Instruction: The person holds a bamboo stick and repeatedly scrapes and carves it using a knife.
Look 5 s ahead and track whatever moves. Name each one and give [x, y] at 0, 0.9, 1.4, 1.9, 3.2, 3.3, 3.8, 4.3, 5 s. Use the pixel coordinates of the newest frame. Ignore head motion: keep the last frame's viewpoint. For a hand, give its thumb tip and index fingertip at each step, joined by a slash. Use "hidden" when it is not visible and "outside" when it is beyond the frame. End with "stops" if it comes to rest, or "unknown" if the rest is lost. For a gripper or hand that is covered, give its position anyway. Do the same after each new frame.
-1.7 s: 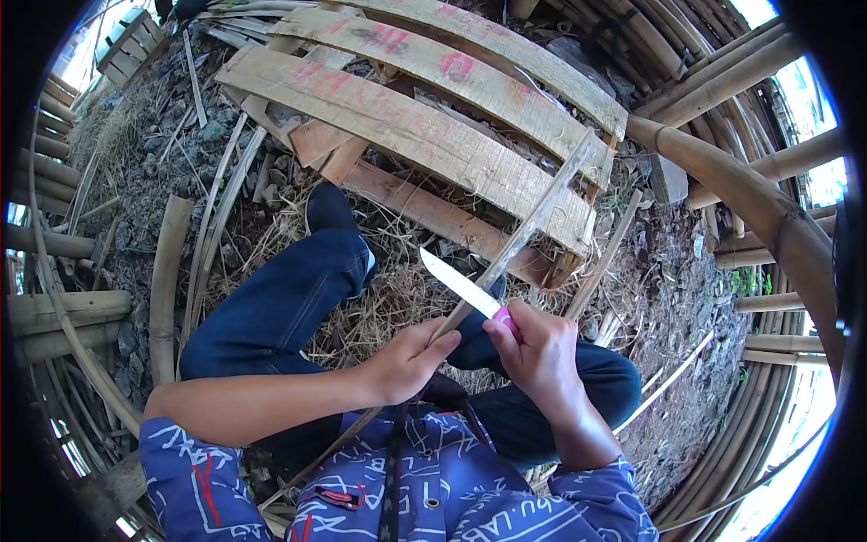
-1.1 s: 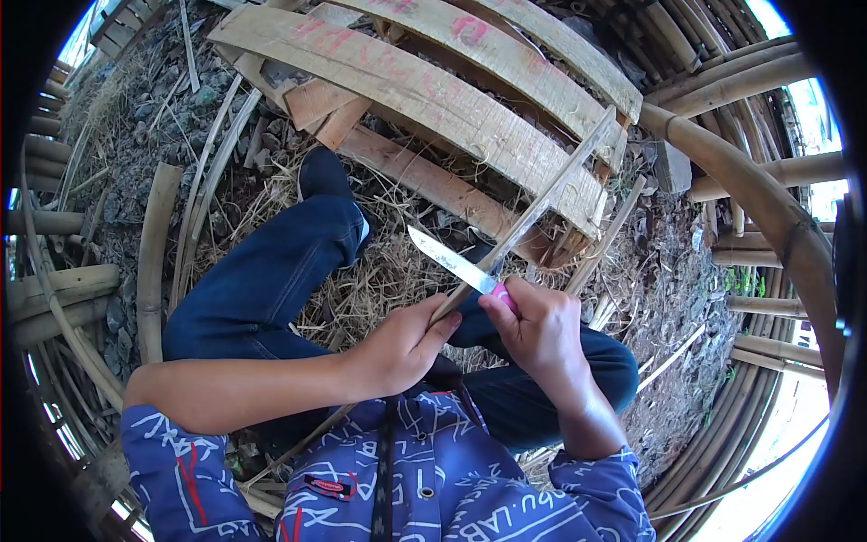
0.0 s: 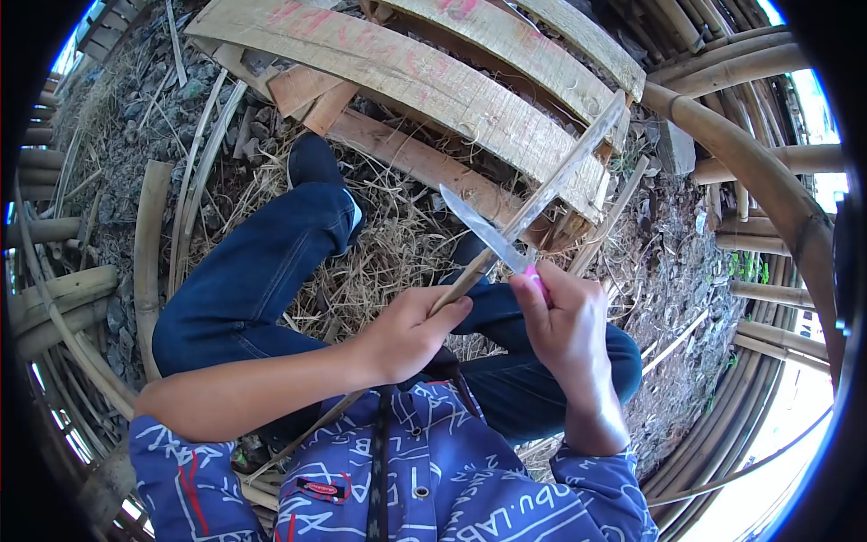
long split bamboo stick: [467, 279] [492, 307] [489, 311] [489, 310] [485, 318] stops
knife with pink handle: [507, 252] [612, 223] [521, 280] [521, 277] [571, 257] [595, 238] [522, 292] [578, 249] [632, 190]
left hand: [468, 298]/[451, 326] [479, 335]/[462, 348] [485, 331]/[472, 346] [479, 327]/[465, 338] [475, 336]/[463, 343] [478, 336]/[466, 342] [479, 338]/[464, 342] [477, 340]/[462, 347] [478, 339]/[467, 342]
right hand: [505, 277]/[540, 296] [613, 240]/[613, 267] [521, 299]/[551, 316] [523, 297]/[557, 313] [569, 274]/[586, 291] [591, 254]/[601, 276] [524, 313]/[553, 331] [575, 266]/[591, 289] [633, 205]/[635, 234]

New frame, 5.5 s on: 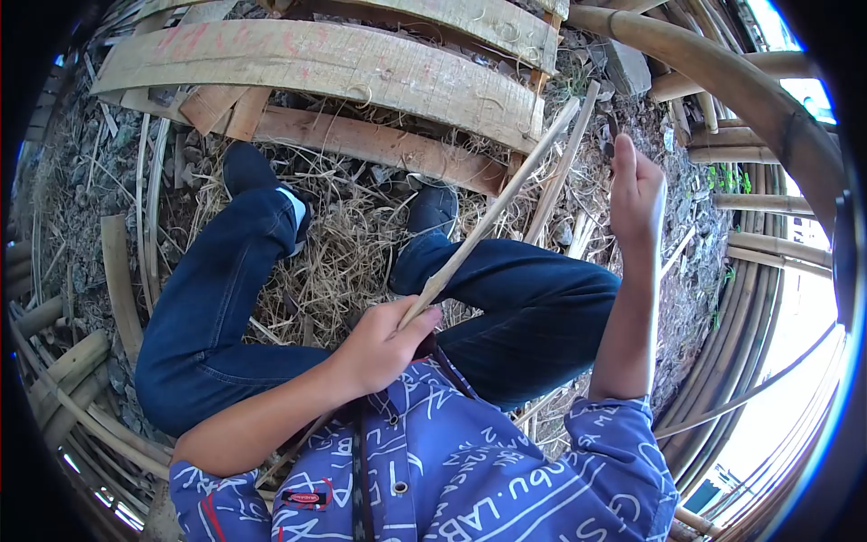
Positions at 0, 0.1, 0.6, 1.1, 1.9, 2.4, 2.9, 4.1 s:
long split bamboo stick: [436, 285] [436, 285] [441, 290] [434, 295] [424, 298] [432, 295] [437, 296] [424, 300]
knife with pink handle: [614, 129] [609, 145] [486, 235] [451, 275] [447, 278] [522, 184] [567, 200] [435, 281]
right hand: [619, 132]/[614, 176] [606, 152]/[601, 196] [487, 250]/[500, 276] [459, 298]/[497, 306] [447, 300]/[491, 300] [520, 206]/[544, 225] [560, 209]/[560, 236] [435, 301]/[482, 296]

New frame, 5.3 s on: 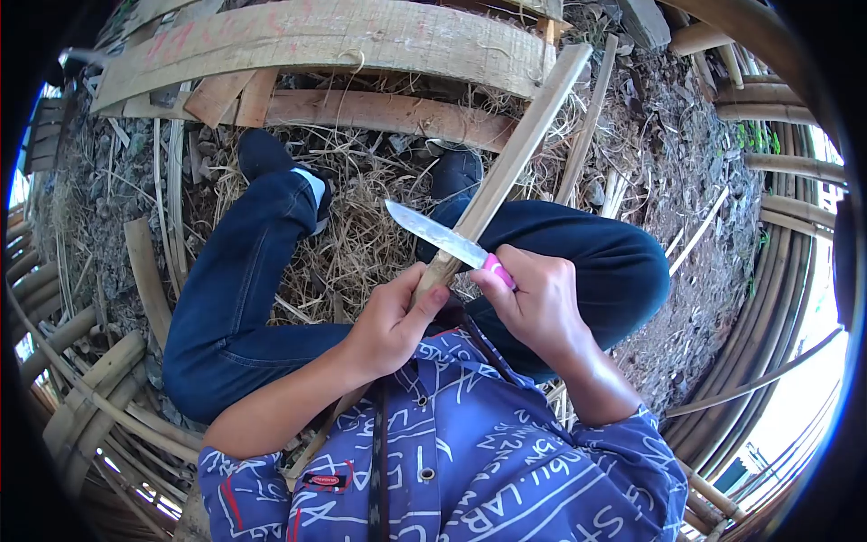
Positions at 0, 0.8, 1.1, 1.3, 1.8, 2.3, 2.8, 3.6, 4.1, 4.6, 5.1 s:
long split bamboo stick: [443, 268] [440, 257] [444, 256] [438, 249] [431, 262] [429, 258] [427, 255] [428, 259] [426, 250] [421, 236] [419, 229]
knife with pink handle: [463, 249] [560, 113] [585, 84] [584, 103] [448, 251] [445, 243] [442, 236] [475, 224] [461, 220] [458, 204] [454, 192]
left hand: [446, 284]/[439, 296] [441, 280]/[435, 293] [446, 277]/[433, 296] [443, 274]/[436, 277] [445, 275]/[440, 292] [439, 276]/[444, 275] [442, 268]/[437, 275] [442, 280]/[434, 289] [439, 273]/[426, 285] [428, 264]/[432, 264] [428, 257]/[422, 265]
right hand: [469, 272]/[507, 275] [561, 135]/[582, 158] [591, 100]/[593, 133] [594, 121]/[593, 156] [461, 275]/[498, 280] [455, 262]/[500, 265] [450, 255]/[498, 259] [476, 248]/[512, 254] [465, 241]/[509, 246] [459, 222]/[509, 225] [462, 212]/[510, 212]

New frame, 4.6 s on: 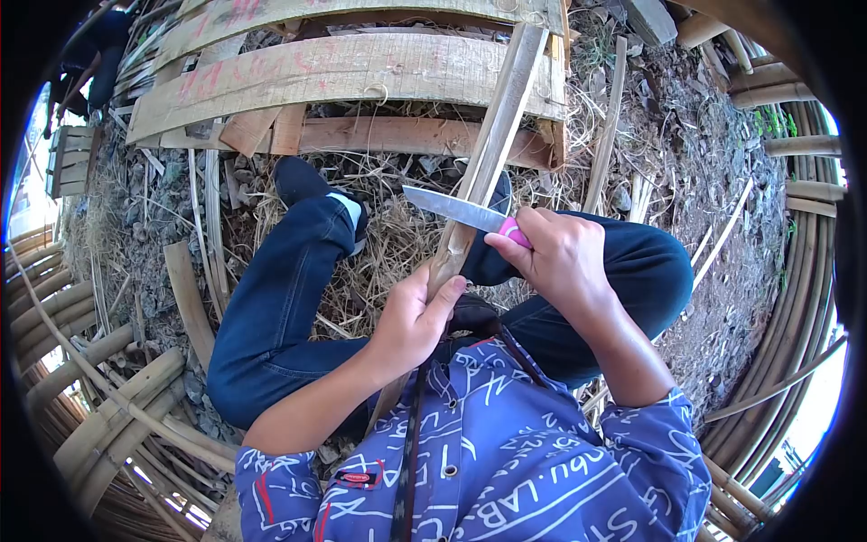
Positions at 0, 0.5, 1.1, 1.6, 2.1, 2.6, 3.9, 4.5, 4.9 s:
long split bamboo stick: [452, 251] [450, 245] [416, 226] [462, 199] [461, 206] [465, 202] [473, 216] [472, 226] [466, 213]
knife with pink handle: [484, 220] [479, 209] [529, 144] [512, 124] [474, 173] [479, 164] [501, 143] [623, 49] [480, 171]
left hand: [460, 276]/[464, 277] [459, 270]/[454, 277] [433, 249]/[427, 268] [459, 221]/[466, 246] [460, 232]/[461, 260] [465, 228]/[465, 259] [469, 246]/[467, 273] [471, 254]/[467, 279] [464, 240]/[463, 271]
right hand: [486, 236]/[532, 237] [487, 227]/[532, 224] [542, 165]/[574, 186] [538, 146]/[556, 170] [490, 198]/[537, 198] [493, 187]/[542, 183] [516, 165]/[558, 175] [624, 69]/[624, 100] [495, 195]/[535, 199]

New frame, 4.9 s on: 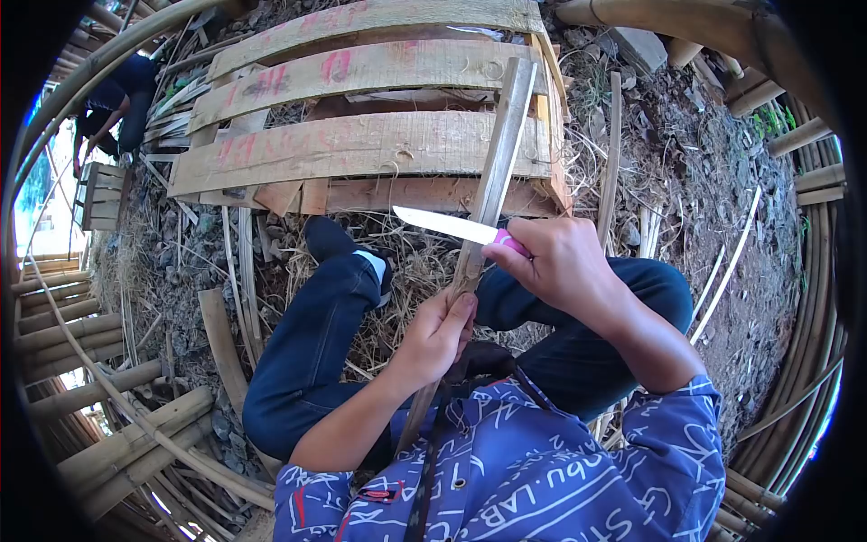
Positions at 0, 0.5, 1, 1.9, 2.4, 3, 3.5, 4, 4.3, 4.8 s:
knife with pink handle: [475, 232] [489, 212] [494, 195] [560, 128] [561, 138] [592, 149] [563, 130] [541, 154] [538, 150] [515, 180]
left hand: [468, 290]/[469, 316] [477, 296]/[477, 314] [476, 290]/[478, 311] [457, 290]/[463, 317] [465, 288]/[476, 315] [452, 281]/[477, 313] [454, 285]/[478, 313] [446, 282]/[479, 306] [441, 278]/[476, 308] [439, 275]/[474, 306]
right hand: [488, 251]/[525, 250] [499, 229]/[540, 232] [503, 214]/[545, 215] [570, 145]/[583, 168] [570, 154]/[583, 181] [588, 144]/[584, 175] [567, 160]/[553, 174] [548, 179]/[550, 200] [534, 194]/[537, 192] [524, 206]/[537, 217]

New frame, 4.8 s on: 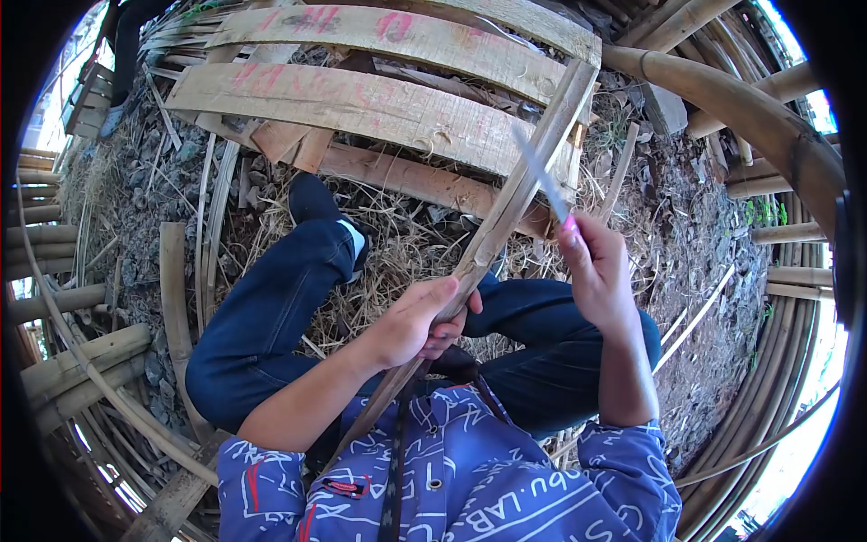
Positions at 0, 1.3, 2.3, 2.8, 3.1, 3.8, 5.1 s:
long split bamboo stick: [473, 266] [468, 273] [468, 273] [465, 265] [471, 276] [486, 289] [490, 291]
knife with pink handle: [554, 198] [478, 248] [481, 245] [509, 220] [527, 195] [553, 226] [507, 264]
left hand: [452, 268]/[474, 308] [472, 281]/[472, 299] [473, 282]/[465, 305] [465, 285]/[459, 310] [471, 295]/[465, 317] [486, 305]/[478, 322] [487, 310]/[485, 313]
right hand: [559, 225]/[560, 237] [488, 268]/[529, 267] [490, 265]/[525, 272] [515, 241]/[537, 253] [530, 219]/[559, 235] [559, 247]/[561, 265] [510, 283]/[546, 287]

